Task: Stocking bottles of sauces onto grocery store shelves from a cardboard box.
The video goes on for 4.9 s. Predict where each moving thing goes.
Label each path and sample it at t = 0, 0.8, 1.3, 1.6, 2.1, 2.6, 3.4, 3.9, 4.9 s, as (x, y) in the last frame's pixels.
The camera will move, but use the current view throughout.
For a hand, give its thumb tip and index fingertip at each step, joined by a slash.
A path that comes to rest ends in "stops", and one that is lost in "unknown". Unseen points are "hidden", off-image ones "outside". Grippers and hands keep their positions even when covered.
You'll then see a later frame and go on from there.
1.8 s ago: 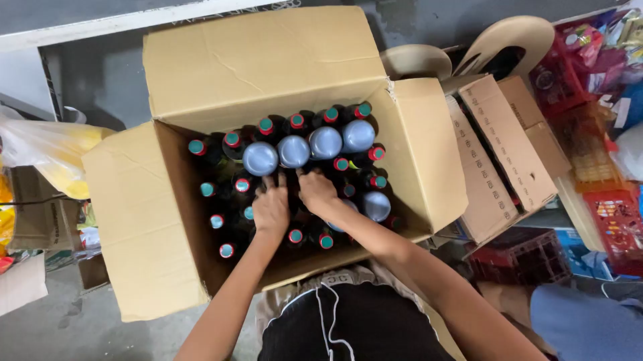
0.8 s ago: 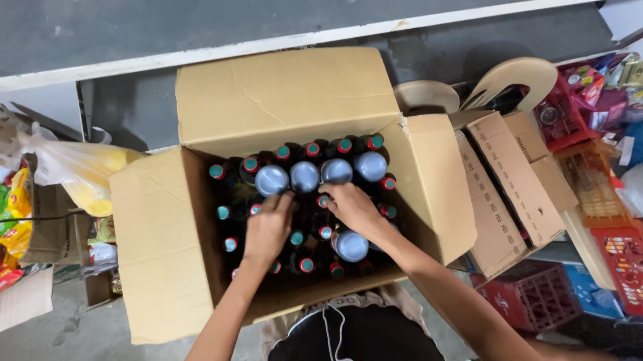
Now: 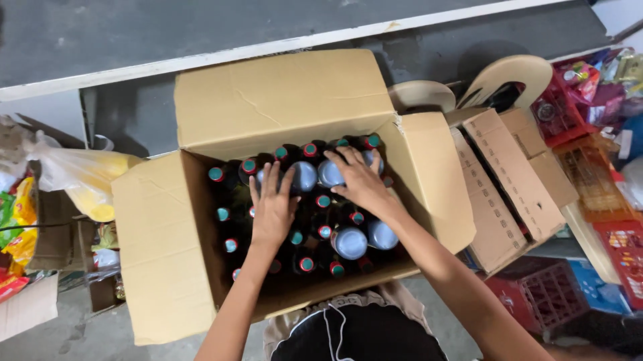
left hand: (297, 201)/(290, 168) (300, 189)/(299, 150) (342, 169)/(338, 142) (381, 145)/(387, 113) (365, 79)/(368, 72) outside outside outside (540, 24)/outside
right hand: (334, 192)/(327, 152) (367, 185)/(365, 146) (373, 190)/(373, 151) (379, 170)/(379, 130) (392, 97)/(391, 91) unknown

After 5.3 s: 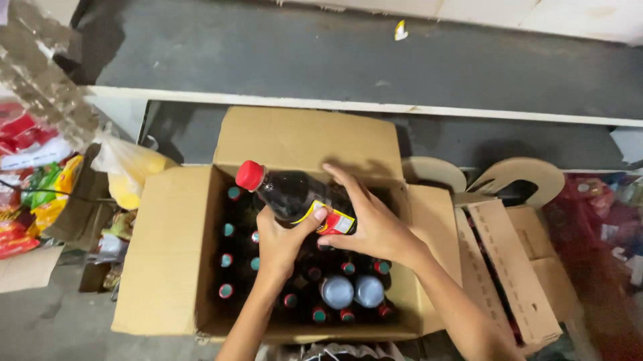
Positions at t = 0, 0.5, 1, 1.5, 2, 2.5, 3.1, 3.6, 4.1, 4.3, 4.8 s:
large cardboard box of bottles: (303, 246) (303, 246) (303, 246) (303, 246) (303, 246) (303, 246) (303, 246) (303, 246) (303, 246) (303, 246) (331, 246)
dark soy sauce bottle with red cap: (298, 201) (291, 250) (298, 270) (247, 333) (252, 328) (252, 322) (248, 319) (253, 321) (259, 323) stops
left hand: (323, 214)/(313, 198) (292, 250)/(294, 246) (228, 254)/(231, 247) (211, 287)/(211, 276) (241, 300)/(241, 283) (242, 305)/(243, 293) (246, 330)/(238, 302) unknown
right hand: (322, 243)/(327, 166) (317, 269)/(323, 247) (302, 281)/(316, 244) (256, 356)/(229, 320) (258, 356)/(241, 324) (255, 347)/(243, 308) (250, 345)/(242, 305) unknown

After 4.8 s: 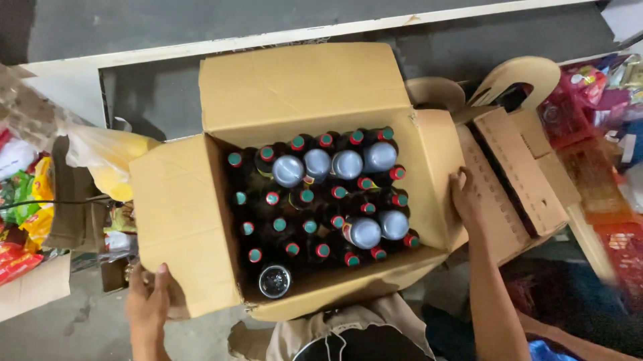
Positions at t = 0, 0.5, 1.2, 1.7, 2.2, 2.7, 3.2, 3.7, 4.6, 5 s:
large cardboard box of bottles: (320, 201) (329, 204) (342, 217) (329, 221) (336, 241) (329, 235) (306, 200) (315, 188) (321, 206) (323, 210)
left hand: (161, 266)/(146, 259) (228, 274)/(223, 246) (271, 273)/(228, 259) outside/(225, 347) (195, 336)/(193, 305) (269, 253)/(241, 230) (255, 204)/(221, 179) (213, 120)/(185, 118) (205, 130)/(204, 128) (206, 136)/(203, 135)
right hand: (452, 177)/(462, 170) (495, 200)/(491, 193) (380, 241)/(378, 218) (418, 274)/(426, 240) (464, 252)/(442, 250) (368, 232)/(384, 201) (377, 156)/(397, 132) (386, 110)/(395, 102) (388, 120)/(390, 106) (393, 126)/(393, 111)

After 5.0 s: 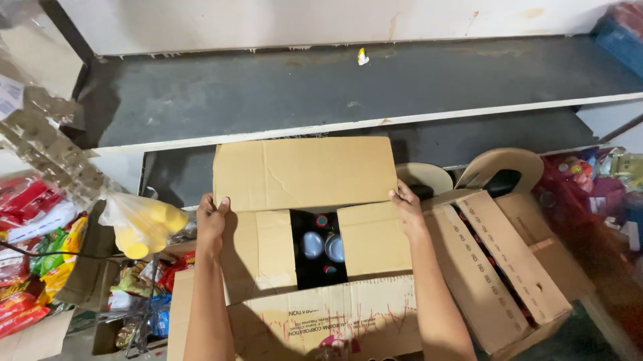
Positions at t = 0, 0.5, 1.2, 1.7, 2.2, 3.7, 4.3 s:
large cardboard box of bottles: (316, 259) (309, 277) (305, 274) (293, 262) (295, 264) (309, 274) (299, 268)
left hand: (226, 197)/(224, 197) (208, 216)/(208, 202) (236, 254)/(219, 224) (272, 261)/(243, 243) (273, 256)/(256, 231) (233, 284)/(209, 256) (222, 266)/(195, 247)
right hand: (389, 191)/(389, 178) (403, 205)/(403, 204) (361, 222)/(367, 198) (317, 255)/(342, 227) (321, 254)/(344, 226) (389, 255)/(389, 234) (378, 237)/(381, 220)

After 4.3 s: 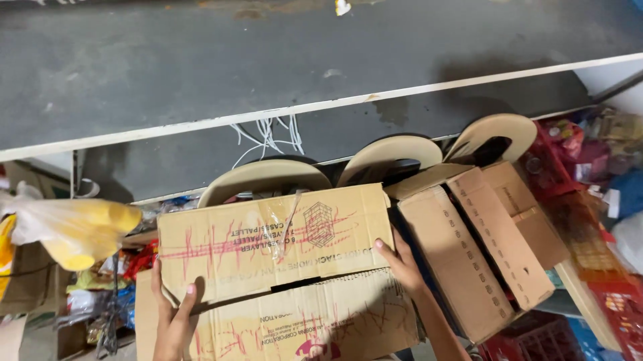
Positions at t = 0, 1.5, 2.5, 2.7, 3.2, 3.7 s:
large cardboard box of bottles: (286, 281) (307, 309) (303, 321) (300, 307) (301, 295) (290, 290)
left hand: (194, 286)/(158, 262) (118, 239)/(141, 251) (257, 296)/(240, 259) (241, 263)/(233, 243) (306, 303)/(300, 277) (302, 315)/(297, 279)
right hand: (376, 241)/(378, 217) (411, 247)/(382, 231) outside outside/(327, 357) (361, 290)/(370, 276) (328, 274)/(328, 252)

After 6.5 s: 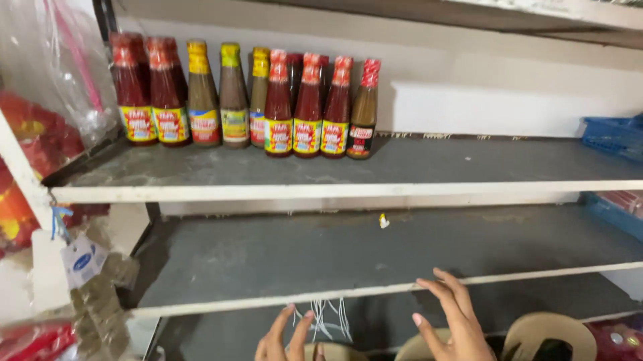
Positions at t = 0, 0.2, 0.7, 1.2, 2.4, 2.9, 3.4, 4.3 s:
brown Mang Tomas sauce bottle with red seal and black label: (363, 112) (363, 112) (363, 112) (379, 125) (361, 128) (377, 173) (416, 279) (282, 305)
left hand: (314, 340)/(307, 316) (357, 263)/(363, 233) (354, 136)/(352, 122) (347, 131)/(342, 122) (340, 164)/(332, 141) (329, 200)/(316, 172) (335, 272)/(351, 266) (259, 339)/(269, 337)
right hand: (418, 317)/(423, 284) (424, 239)/(424, 208) (379, 124)/(388, 114) (364, 129)/(380, 125) (344, 104)/(344, 102) unknown

